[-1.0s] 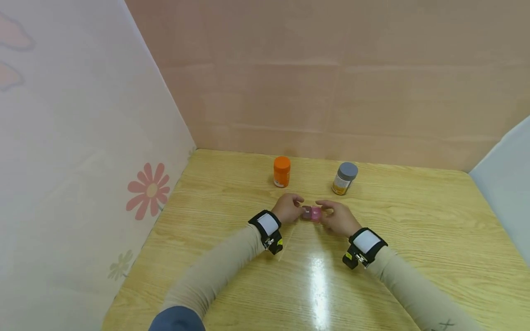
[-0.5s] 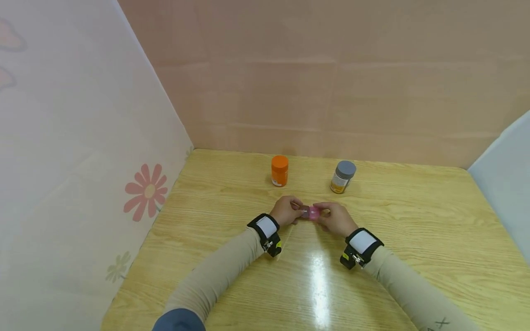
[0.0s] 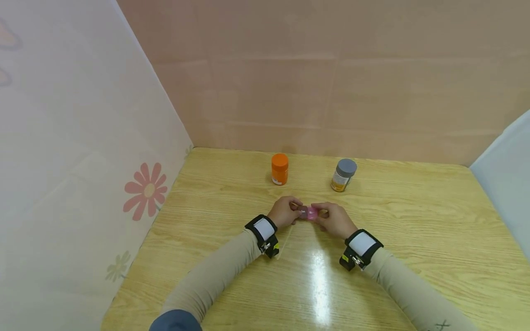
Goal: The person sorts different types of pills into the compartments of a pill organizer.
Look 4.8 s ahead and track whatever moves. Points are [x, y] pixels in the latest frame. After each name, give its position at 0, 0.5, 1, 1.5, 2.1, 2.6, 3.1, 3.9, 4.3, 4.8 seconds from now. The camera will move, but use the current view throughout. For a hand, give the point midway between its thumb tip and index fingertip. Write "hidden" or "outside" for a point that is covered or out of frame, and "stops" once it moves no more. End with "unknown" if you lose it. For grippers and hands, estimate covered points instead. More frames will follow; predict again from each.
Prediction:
right hand: [317, 215] [318, 214] [316, 214] [316, 217] [317, 218] [316, 216] [317, 206] [319, 196] [318, 201] [326, 190]

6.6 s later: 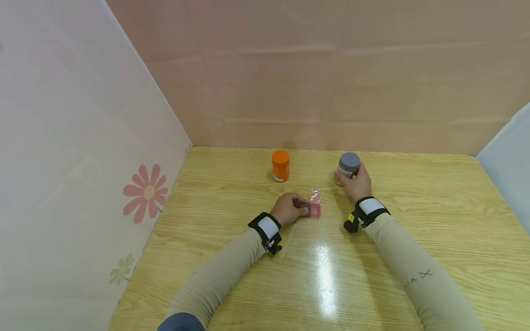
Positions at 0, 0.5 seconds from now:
gray pill bottle with yellow label: [345, 173] [348, 185]
gray bottle cap with orange inner rim: [349, 161] [352, 173]
right hand: [351, 166] [351, 177]

